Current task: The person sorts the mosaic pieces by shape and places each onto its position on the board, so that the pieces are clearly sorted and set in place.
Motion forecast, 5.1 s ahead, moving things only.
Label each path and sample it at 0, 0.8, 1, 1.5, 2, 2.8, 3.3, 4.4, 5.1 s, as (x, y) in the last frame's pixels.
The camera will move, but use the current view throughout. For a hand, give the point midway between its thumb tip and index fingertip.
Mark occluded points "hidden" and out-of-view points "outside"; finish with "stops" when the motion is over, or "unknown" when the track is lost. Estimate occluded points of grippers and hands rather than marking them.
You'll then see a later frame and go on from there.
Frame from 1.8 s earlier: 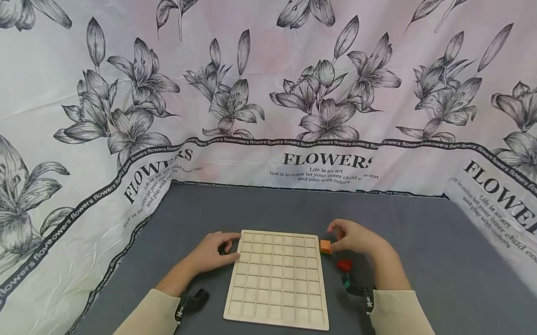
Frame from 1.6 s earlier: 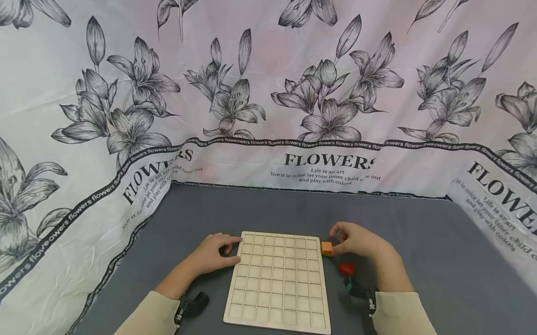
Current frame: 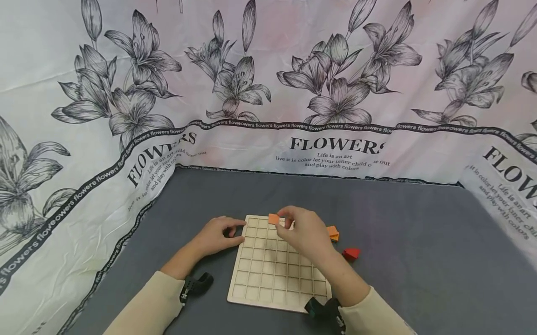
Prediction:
peach square tile: (274, 219) (259, 242) stops
peach square tile: (332, 231) (332, 231) (332, 231) (332, 231) (332, 231) (332, 231) (331, 230) (301, 215) (270, 242)
right hand: (281, 221) (265, 241) (263, 242) (266, 241) (272, 236) (317, 205) (333, 221) (306, 218) (274, 242)

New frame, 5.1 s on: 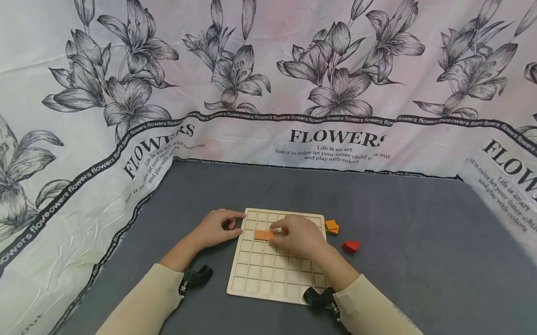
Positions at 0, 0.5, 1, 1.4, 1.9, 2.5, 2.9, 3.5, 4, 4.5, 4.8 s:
orange square tile: (331, 224) (331, 224) (331, 224) (331, 224) (331, 223) (309, 212) (287, 230) (282, 237) stops
right hand: (274, 236) (282, 228) (328, 221) (335, 226) (336, 225) (315, 215) (293, 233) (288, 238) (288, 240) (294, 226) (319, 212)

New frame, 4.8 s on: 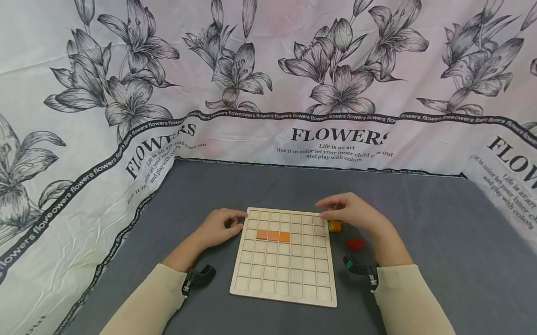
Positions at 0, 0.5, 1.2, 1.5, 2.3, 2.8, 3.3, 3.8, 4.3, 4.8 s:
orange square tile: (336, 225) (335, 225) (324, 214) (307, 221) (296, 238) stops
green square tile: hidden hidden (334, 226) (334, 226) (334, 226) (334, 226) (334, 226) (334, 225) (333, 221) (311, 231)
green square tile: hidden hidden hidden hidden hidden hidden (334, 230) (333, 229) (333, 225) (310, 235)
right hand: (321, 211) (339, 226) (329, 216) (314, 222) (303, 239) (308, 223) (333, 216) (338, 228) (338, 226) (319, 235)

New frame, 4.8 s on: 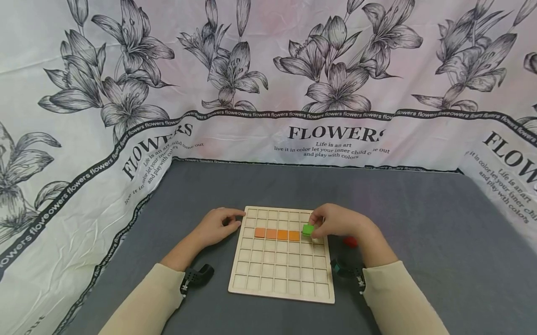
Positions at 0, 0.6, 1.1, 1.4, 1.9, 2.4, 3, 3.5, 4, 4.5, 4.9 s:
green square tile: (308, 229) (306, 233) (317, 237) stops
red quarter-circle tile: (351, 241) (351, 241) (351, 241) (351, 241) (351, 241) (351, 241) (351, 241) (354, 230) (344, 220) (327, 221) (321, 222)
right hand: (316, 233) (313, 236) (325, 237) (323, 236) (308, 232) (317, 219) (357, 241) (356, 235) (346, 225) (332, 228) (326, 224)

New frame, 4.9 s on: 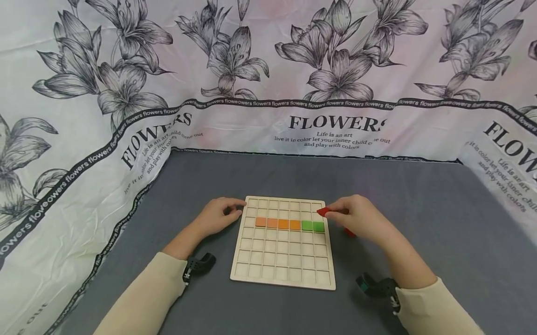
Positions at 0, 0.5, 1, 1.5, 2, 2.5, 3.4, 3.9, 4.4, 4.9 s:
red quarter-circle tile: (323, 212) (320, 225) (318, 235) stops
red quarter-circle tile: (352, 230) (352, 230) (352, 230) (352, 230) (352, 230) (354, 224) (336, 206) (328, 210) (306, 237) (306, 237)
right hand: (327, 214) (322, 228) (322, 240) (325, 240) (357, 228) (356, 228) (338, 208) (329, 213) (310, 238) (313, 240)

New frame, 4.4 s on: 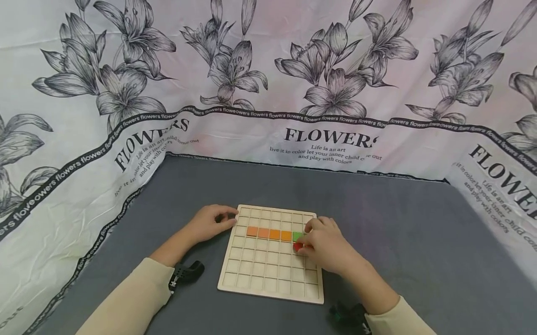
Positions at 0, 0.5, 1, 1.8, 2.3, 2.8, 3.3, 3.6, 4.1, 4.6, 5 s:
red quarter-circle tile: hidden hidden hidden (341, 242) (341, 235) (325, 214) (287, 243) stops
red quarter-circle tile: hidden hidden hidden hidden (343, 244) (343, 244) (343, 244) (343, 244) (342, 244) (341, 243) (339, 217)
right hand: (302, 248) (304, 250) (319, 233) (349, 246) (344, 238) (328, 218) (293, 245) (292, 250) (320, 229) (345, 248) (340, 222)

